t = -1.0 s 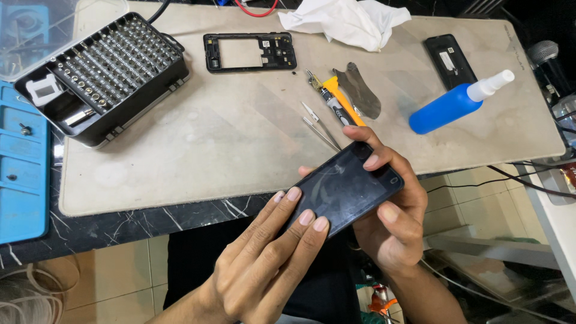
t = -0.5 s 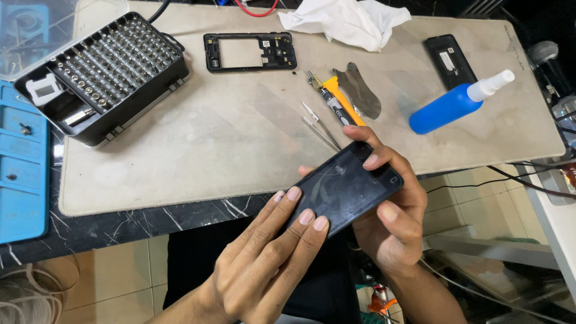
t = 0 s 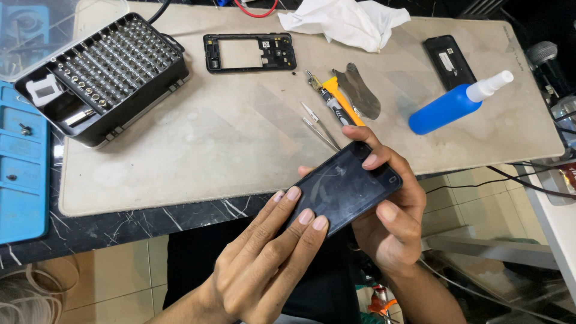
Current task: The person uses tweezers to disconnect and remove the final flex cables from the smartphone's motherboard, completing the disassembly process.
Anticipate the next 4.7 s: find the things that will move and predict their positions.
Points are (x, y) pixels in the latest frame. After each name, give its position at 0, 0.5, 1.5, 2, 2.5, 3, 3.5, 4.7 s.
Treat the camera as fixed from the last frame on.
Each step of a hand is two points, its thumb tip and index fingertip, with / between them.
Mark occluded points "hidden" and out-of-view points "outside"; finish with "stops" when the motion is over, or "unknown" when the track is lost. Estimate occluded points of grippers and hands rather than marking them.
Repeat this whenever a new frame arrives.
black smartphone with exposed motherboard and battery: (339, 192) (339, 192) (342, 194) (301, 165) (315, 171) (317, 174) (322, 180) (307, 174)
left hand: (315, 232)/(322, 224) (315, 237)/(322, 224) (317, 236)/(325, 226) (287, 189)/(279, 167) (298, 205)/(286, 181) (286, 201)/(289, 168) (291, 209)/(292, 179) (285, 197)/(287, 169)
right hand: (383, 205)/(364, 169) (384, 204)/(364, 170) (386, 207)/(366, 173) (310, 194)/(356, 114) (315, 204)/(317, 172) (322, 199)/(319, 182) (327, 207)/(325, 185) (320, 205)/(348, 143)

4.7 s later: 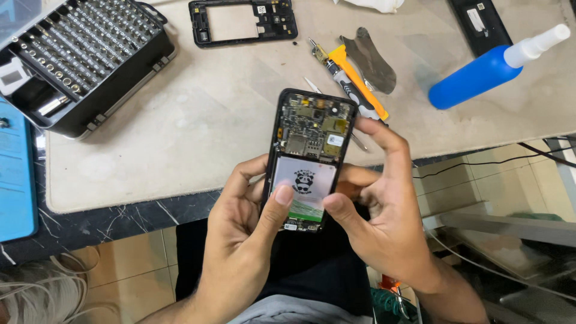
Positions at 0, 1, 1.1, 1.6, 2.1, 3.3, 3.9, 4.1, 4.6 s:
black smartphone with exposed motherboard and battery: (311, 161) (287, 153) (290, 153) (289, 150) (288, 152) (300, 156) (298, 159) (297, 159) (292, 161)
left hand: (285, 190)/(289, 156) (261, 190)/(274, 141) (262, 193)/(271, 141) (263, 199)/(264, 139) (257, 202)/(264, 139) (286, 217)/(271, 152) (280, 207)/(283, 177) (279, 207)/(281, 176) (283, 207)/(279, 194)
right hand: (326, 198)/(359, 123) (311, 213)/(324, 150) (309, 220)/(327, 149) (313, 214)/(330, 151) (311, 219)/(327, 153) (317, 222)/(340, 162) (312, 220)/(334, 167) (311, 221)/(331, 169) (309, 219)/(324, 167)

